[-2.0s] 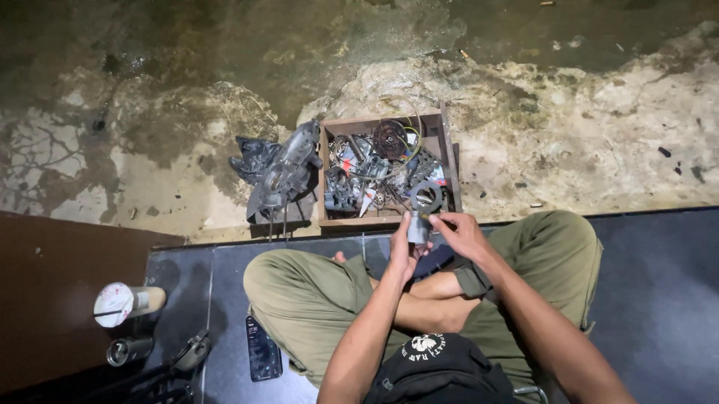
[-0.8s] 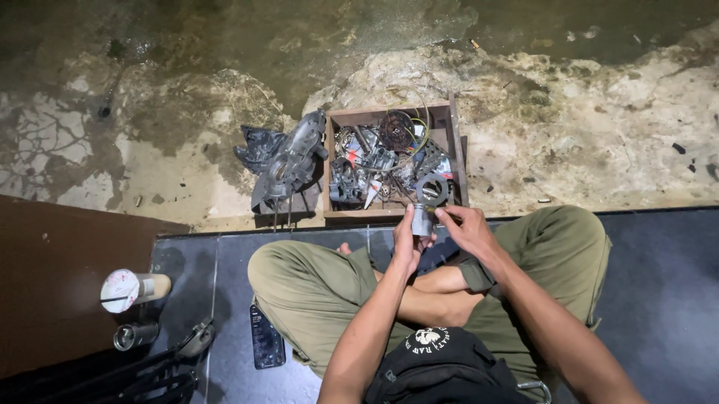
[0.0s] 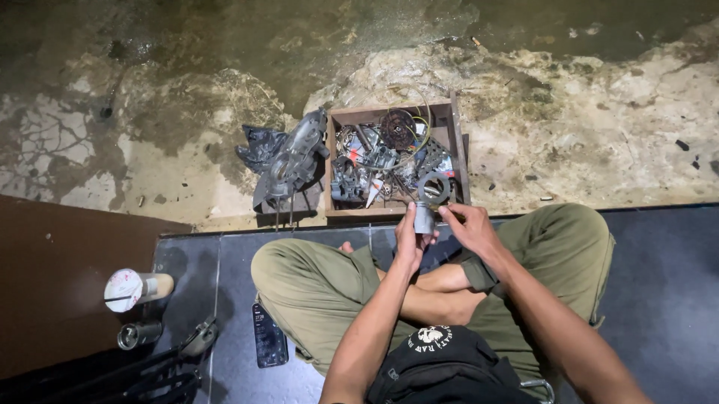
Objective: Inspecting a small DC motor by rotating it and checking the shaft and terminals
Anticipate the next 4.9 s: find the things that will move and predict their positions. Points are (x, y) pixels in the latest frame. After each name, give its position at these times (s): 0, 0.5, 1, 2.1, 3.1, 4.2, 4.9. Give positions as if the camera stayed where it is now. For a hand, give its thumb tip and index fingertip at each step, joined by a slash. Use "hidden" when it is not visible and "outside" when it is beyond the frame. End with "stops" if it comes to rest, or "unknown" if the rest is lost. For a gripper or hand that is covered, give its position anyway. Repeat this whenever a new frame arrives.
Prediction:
left hand: (413, 203)/(424, 212) (412, 203)/(421, 212) (417, 205)/(424, 214) (439, 219)/(415, 210) (441, 218)/(411, 208) (440, 220)/(411, 207) (434, 219)/(421, 213)

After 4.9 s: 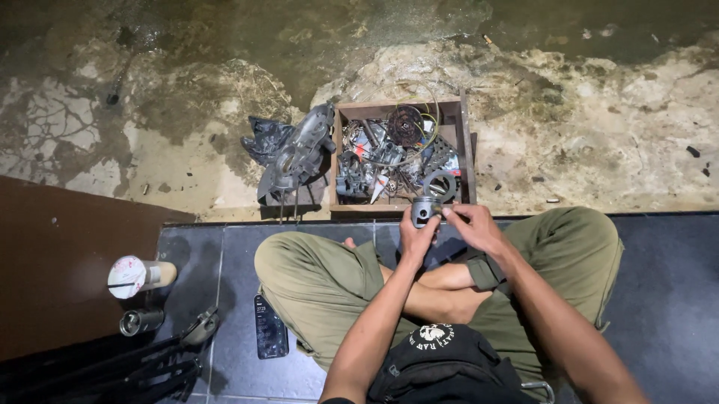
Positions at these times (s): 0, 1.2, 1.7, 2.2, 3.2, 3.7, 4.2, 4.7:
left hand: (440, 216)/(426, 209) (442, 216)/(430, 213) (442, 216)/(430, 212) (426, 206)/(432, 214) (416, 205)/(430, 218) stops

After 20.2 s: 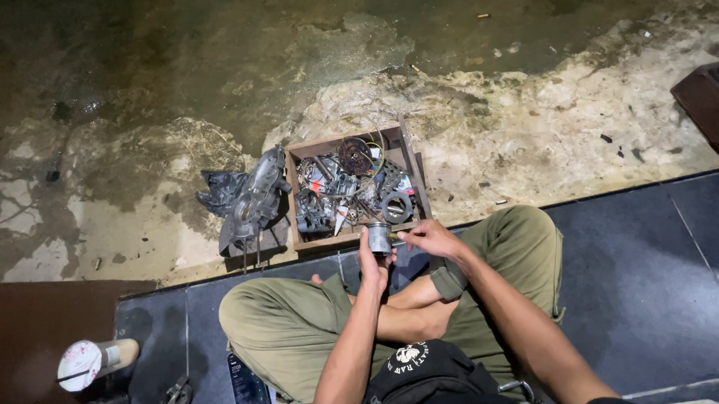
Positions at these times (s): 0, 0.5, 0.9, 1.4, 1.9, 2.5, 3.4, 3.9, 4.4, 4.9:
small yellow and black scraping tool: (393, 235) (395, 230) (394, 238) (438, 357) hidden hidden (391, 229) (394, 231) (393, 243) (398, 229)
right hand: (399, 234)/(406, 247) (399, 234)/(407, 248) (397, 239)/(405, 251) (606, 382)/(594, 397) (565, 355)/(532, 368) (548, 368)/(482, 355) (397, 229)/(405, 242) (401, 232)/(406, 245) (400, 237)/(406, 248) (402, 230)/(407, 243)

